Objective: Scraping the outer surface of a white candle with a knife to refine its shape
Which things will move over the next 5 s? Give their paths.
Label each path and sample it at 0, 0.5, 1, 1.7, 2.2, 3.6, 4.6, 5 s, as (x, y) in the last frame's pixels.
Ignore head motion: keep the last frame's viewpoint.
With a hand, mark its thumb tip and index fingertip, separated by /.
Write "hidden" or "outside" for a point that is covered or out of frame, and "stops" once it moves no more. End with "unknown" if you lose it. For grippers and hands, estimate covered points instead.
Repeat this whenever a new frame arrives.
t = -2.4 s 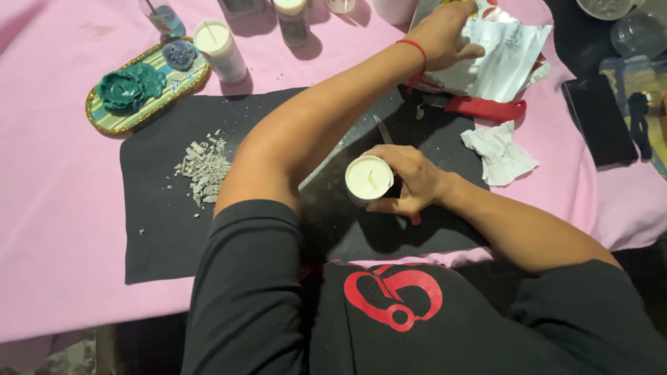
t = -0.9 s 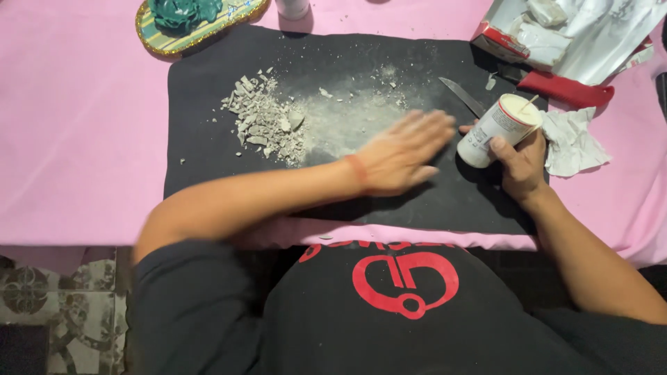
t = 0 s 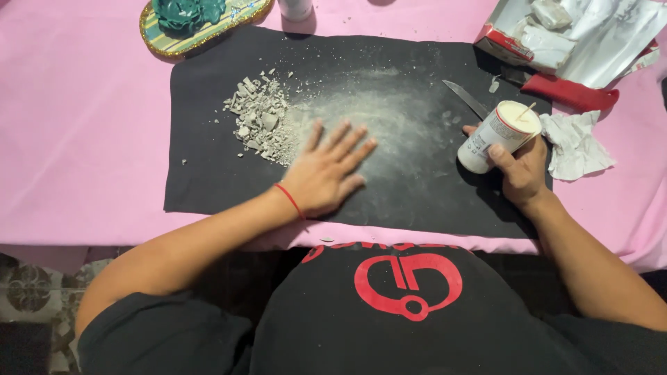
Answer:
white candle in paper cup: (498, 138) (483, 123) (397, 91) (389, 100) (391, 104) (382, 93) (386, 77) (394, 88)
left hand: (363, 180)/(370, 139) (330, 129)/(328, 86) (361, 70)/(378, 67) (419, 150)/(400, 105) (425, 156)/(400, 94) (415, 133)/(391, 95) (399, 105)/(377, 65) (406, 107)/(392, 63)
right hand: (491, 149)/(479, 128) (473, 138)/(468, 111) (410, 79)/(399, 71) (414, 87)/(402, 88) (427, 91)/(408, 89) (412, 82)/(401, 83) (405, 101)/(406, 60) (391, 118)/(399, 71)

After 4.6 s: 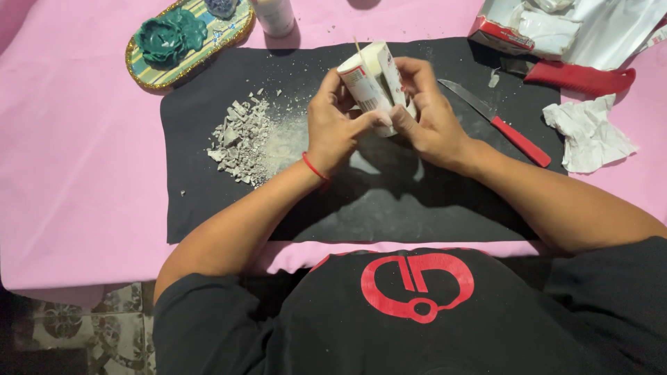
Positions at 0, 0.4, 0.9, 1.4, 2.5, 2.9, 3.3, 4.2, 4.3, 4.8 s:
white candle in paper cup: (373, 87) (382, 98) (388, 105) (388, 105) (387, 105) (393, 115) (398, 118) (400, 116) (405, 113) (408, 109)
left hand: (390, 116)/(364, 74) (396, 119)/(377, 72) (377, 122)/(374, 76) (373, 122)/(372, 78) (405, 140)/(372, 60) (405, 146)/(389, 82) (404, 149)/(396, 90) (402, 149)/(396, 94) (404, 153)/(398, 101) (401, 151)/(395, 109)
right hand: (394, 113)/(392, 67) (382, 130)/(386, 79) (363, 145)/(386, 83) (373, 141)/(392, 83) (417, 108)/(392, 58) (411, 100)/(411, 90) (413, 97)/(416, 100) (429, 89)/(429, 97) (432, 82)/(432, 93) (438, 77)/(438, 84)

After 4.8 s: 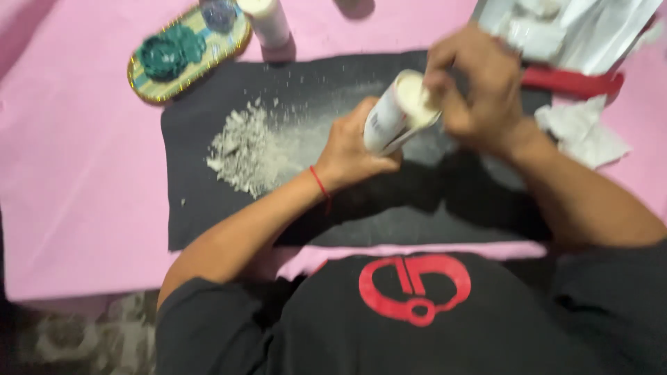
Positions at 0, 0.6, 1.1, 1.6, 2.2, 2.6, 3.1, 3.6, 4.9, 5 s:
white candle in paper cup: (400, 112) (384, 109) (388, 143) (392, 136) (398, 126) (379, 98) (372, 98) (375, 104) (377, 110) (376, 111)
left hand: (395, 154)/(388, 113) (390, 140)/(371, 103) (411, 167)/(400, 116) (405, 163)/(397, 121) (410, 171)/(406, 103) (364, 115)/(373, 91) (380, 98)/(373, 86) (388, 116)/(374, 85) (384, 120)/(378, 89) (384, 120)/(377, 91)
right hand: (425, 81)/(427, 88) (406, 90)/(403, 69) (389, 141)/(396, 144) (409, 119)/(411, 128) (417, 85)/(422, 93) (373, 134)/(378, 90) (382, 105)/(375, 89) (384, 128)/(379, 80) (385, 128)/(387, 90) (384, 129)/(386, 92)

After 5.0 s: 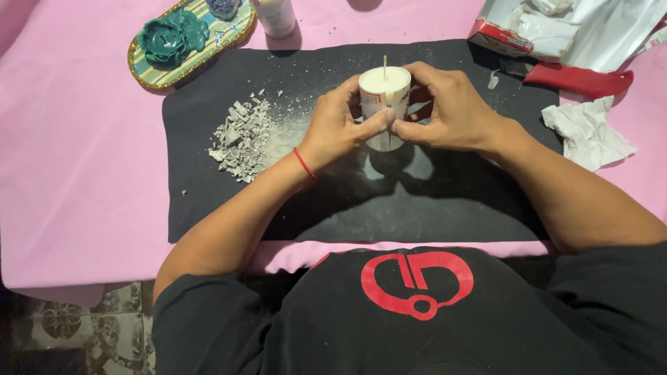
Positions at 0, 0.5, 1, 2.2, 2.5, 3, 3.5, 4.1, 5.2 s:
white candle in paper cup: (385, 105) (385, 105) (384, 103) (372, 82) (369, 81) (388, 110) (389, 128) (395, 118) (401, 151)
left hand: (392, 114)/(386, 85) (388, 118)/(384, 89) (385, 119)/(379, 77) (385, 119)/(359, 63) (382, 113)/(360, 74) (395, 126)/(381, 90) (399, 139)/(393, 104) (401, 151)/(398, 106) (409, 168)/(411, 120)
right hand: (392, 124)/(395, 86) (393, 126)/(396, 87) (404, 125)/(384, 79) (383, 128)/(384, 67) (412, 146)/(405, 55) (405, 101)/(410, 95) (422, 130)/(417, 126) (436, 110)/(430, 114) (420, 144)/(421, 137)

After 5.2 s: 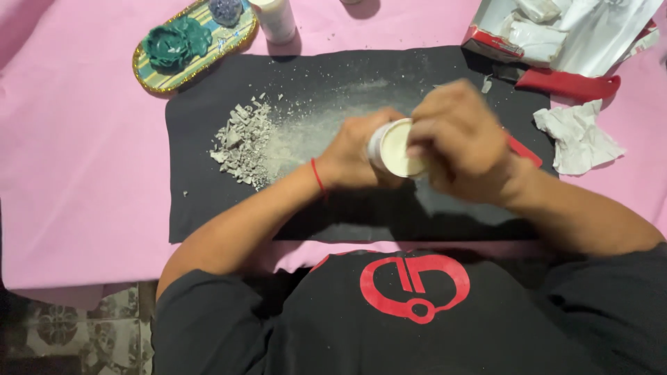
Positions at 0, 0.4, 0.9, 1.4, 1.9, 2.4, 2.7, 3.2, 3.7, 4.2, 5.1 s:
white candle in paper cup: (397, 148) (397, 140) (403, 132) (395, 148) (400, 133) (399, 127) (365, 91) (363, 99) (358, 108) (378, 109) (402, 128)
left hand: (406, 165)/(407, 119) (400, 170)/(404, 122) (406, 172)/(408, 124) (396, 192)/(413, 129) (399, 176)/(409, 124) (406, 167)/(405, 127) (344, 97)/(387, 95) (361, 95)/(390, 92) (378, 104)/(377, 92) (406, 155)/(388, 95) (417, 169)/(414, 108)
right hand: (415, 138)/(417, 132) (421, 123)/(423, 120) (427, 101)/(428, 109) (425, 123)/(424, 123) (422, 95)/(428, 105) (429, 77)/(423, 78) (396, 115)/(393, 63) (369, 145)/(382, 73) (369, 138)/(380, 88) (438, 134)/(396, 56) (423, 99)/(424, 103)

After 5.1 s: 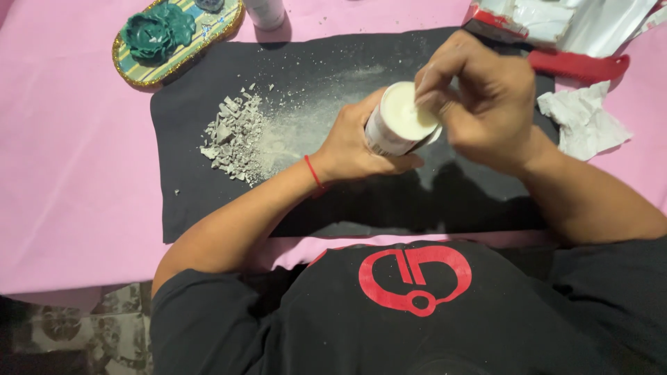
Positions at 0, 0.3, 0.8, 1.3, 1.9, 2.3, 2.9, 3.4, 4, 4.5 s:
white candle in paper cup: (401, 120) (405, 112) (414, 134) (398, 130) (398, 124) stops
left hand: (418, 163)/(414, 97) (417, 164)/(411, 90) (423, 183)/(422, 118) (417, 168)/(409, 113) (415, 162)/(406, 112) stops
right hand: (424, 89)/(425, 94) (427, 76)/(432, 81) (448, 67)/(465, 70) (414, 106)/(422, 107) (409, 100)/(412, 103) (410, 113)/(407, 112) (402, 115)/(408, 111) (411, 104)/(412, 113) (415, 106)/(410, 110) (409, 105)/(409, 112)

